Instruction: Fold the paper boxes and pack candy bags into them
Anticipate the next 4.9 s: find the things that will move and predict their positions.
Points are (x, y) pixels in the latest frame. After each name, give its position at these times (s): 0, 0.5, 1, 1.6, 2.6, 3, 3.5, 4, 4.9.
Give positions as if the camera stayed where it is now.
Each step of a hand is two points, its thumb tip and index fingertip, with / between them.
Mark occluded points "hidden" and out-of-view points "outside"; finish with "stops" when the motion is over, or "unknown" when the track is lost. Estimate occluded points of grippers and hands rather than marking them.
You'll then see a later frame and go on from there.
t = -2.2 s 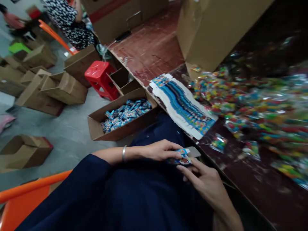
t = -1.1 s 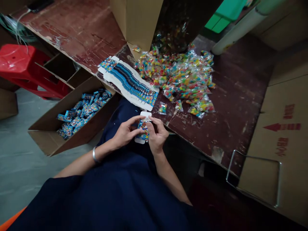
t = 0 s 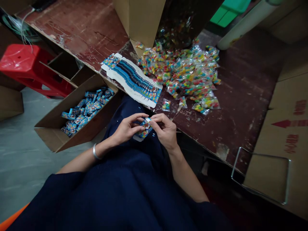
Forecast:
small blue paper box: (144, 129) (141, 129) (134, 133) (144, 122) (143, 121) (140, 124) hidden hidden hidden
small blue paper box: hidden hidden hidden hidden hidden (152, 94) (154, 96) (147, 103) (141, 118)
left hand: (146, 129)/(148, 117) (145, 127)/(143, 119) (129, 133)/(135, 129) (146, 125)/(144, 119) (144, 126)/(142, 112) (142, 123)/(143, 114) (106, 102)/(103, 91) (139, 107)/(141, 113) (146, 119)/(146, 116)
right hand: (150, 120)/(151, 123) (148, 126)/(147, 123) (163, 104)/(166, 104) (152, 115)/(150, 116) (145, 114)/(149, 115) (146, 112)/(146, 119) (151, 106)/(152, 100) (150, 117)/(147, 119) (146, 119)/(150, 114)

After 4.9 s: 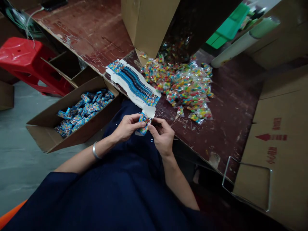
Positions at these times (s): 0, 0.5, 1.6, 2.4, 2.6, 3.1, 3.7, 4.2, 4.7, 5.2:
small blue paper box: (144, 123) (145, 125) (144, 128) (139, 124) (144, 124) (145, 124) (146, 129) (143, 127) hidden hidden
small blue paper box: hidden hidden hidden hidden hidden hidden hidden (151, 100) (153, 101) (142, 116)
clear bag of colorful candy: (180, 112) (180, 112) (180, 112) (177, 112) (157, 121) hidden hidden hidden hidden hidden
left hand: (149, 124)/(148, 121) (146, 127)/(143, 113) (144, 128)/(146, 117) (137, 128)/(137, 125) (142, 128)/(141, 124) (147, 128)/(146, 114) (150, 130)/(142, 118) (145, 130)/(146, 116) (103, 100)/(99, 86) (141, 109)/(144, 117)
right hand: (148, 124)/(152, 119) (148, 121)/(151, 115) (150, 118)/(150, 124) (175, 112)/(178, 111) (161, 120)/(159, 119) (152, 121)/(150, 117) (150, 120)/(153, 120) (147, 117)/(150, 122) (147, 112)/(152, 106) (145, 129)/(142, 128)

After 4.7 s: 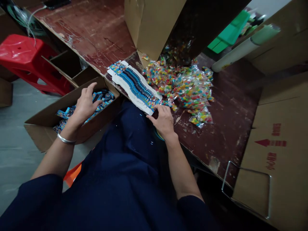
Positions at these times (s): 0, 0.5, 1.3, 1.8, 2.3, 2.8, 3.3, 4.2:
small blue paper box: (154, 104) (142, 119) (143, 125) (144, 126) (140, 131) (140, 130) (133, 138) (145, 124)
clear bag of colorful candy: hidden (163, 103) (163, 103) (163, 103) (163, 103) (163, 103) (162, 102) (155, 115)
left hand: (103, 101)/(99, 86) (142, 111)/(145, 119) (146, 124)/(146, 122) (144, 127)/(144, 116) (144, 127)/(139, 118) (142, 128)/(145, 118) (130, 134)/(139, 127) (144, 130)/(145, 123)
right hand: (147, 114)/(152, 108) (146, 132)/(142, 131) (146, 126)/(149, 122) (147, 124)/(150, 117) (147, 122)/(150, 124) (147, 121)/(147, 125) (166, 105)/(164, 99) (157, 108)/(161, 112)

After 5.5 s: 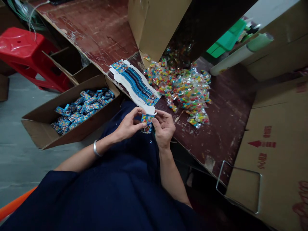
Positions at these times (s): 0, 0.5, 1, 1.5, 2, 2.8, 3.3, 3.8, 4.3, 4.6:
small blue paper box: hidden hidden (151, 100) (152, 101) (142, 117) (143, 121) (143, 125) (142, 129) stops
left hand: (151, 125)/(145, 116) (149, 126)/(143, 115) (145, 126)/(145, 113) (109, 105)/(111, 96) (142, 108)/(144, 117) (148, 123)/(147, 121) (143, 125)/(144, 114) (146, 125)/(141, 117) (144, 126)/(146, 113) (145, 125)/(148, 117)
right hand: (151, 118)/(156, 110) (150, 116)/(154, 115) (148, 114)/(149, 119) (145, 112)/(150, 106) (145, 130)/(141, 129) (147, 124)/(151, 119) (148, 119)/(150, 115) (148, 119)/(152, 119) (149, 116)/(151, 120) (149, 121)/(148, 122)

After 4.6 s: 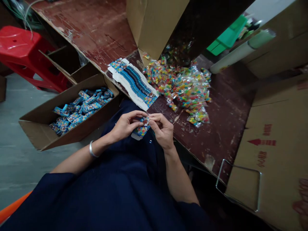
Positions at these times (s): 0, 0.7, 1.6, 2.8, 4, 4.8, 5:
small blue paper box: (141, 128) (137, 127) (146, 122) (142, 125) hidden hidden hidden
small blue paper box: hidden hidden hidden (149, 99) (141, 120) (142, 121) (143, 124)
left hand: (144, 125)/(147, 117) (132, 128)/(134, 126) (146, 127)/(144, 118) (144, 126)/(145, 113) (141, 119)/(144, 116) (144, 121)/(140, 111) (144, 125)/(143, 112)
right hand: (148, 121)/(147, 122) (167, 109)/(170, 109) (148, 117)/(148, 120) (147, 115)/(148, 119) (139, 130)/(142, 118) (147, 119)/(150, 115) (148, 118)/(150, 114)

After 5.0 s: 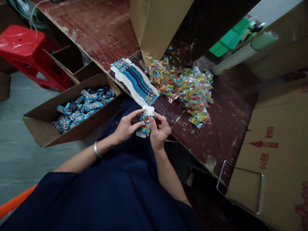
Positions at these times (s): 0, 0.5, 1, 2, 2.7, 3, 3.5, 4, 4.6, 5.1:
small blue paper box: (145, 123) (143, 127) (142, 125) (138, 140) (145, 127) (143, 121) (144, 120) (146, 125) (145, 126) (125, 110)
clear bag of colorful candy: hidden hidden hidden hidden hidden (163, 101) (150, 116) hidden hidden hidden
left hand: (146, 124)/(145, 111) (146, 123)/(140, 114) (144, 125)/(146, 111) (132, 137)/(137, 134) (143, 129)/(142, 128) (145, 124)/(142, 118) (142, 124)/(144, 117) (149, 125)/(147, 117) (145, 128)/(144, 116) (124, 110)/(127, 104)
right hand: (150, 118)/(152, 113) (149, 116)/(153, 116) (148, 114)/(150, 118) (185, 108)/(188, 107) (158, 103)/(155, 99) (161, 101)/(166, 97) (150, 112)/(149, 114) (150, 119)/(150, 118) (148, 116)/(151, 118) (143, 110)/(145, 106)

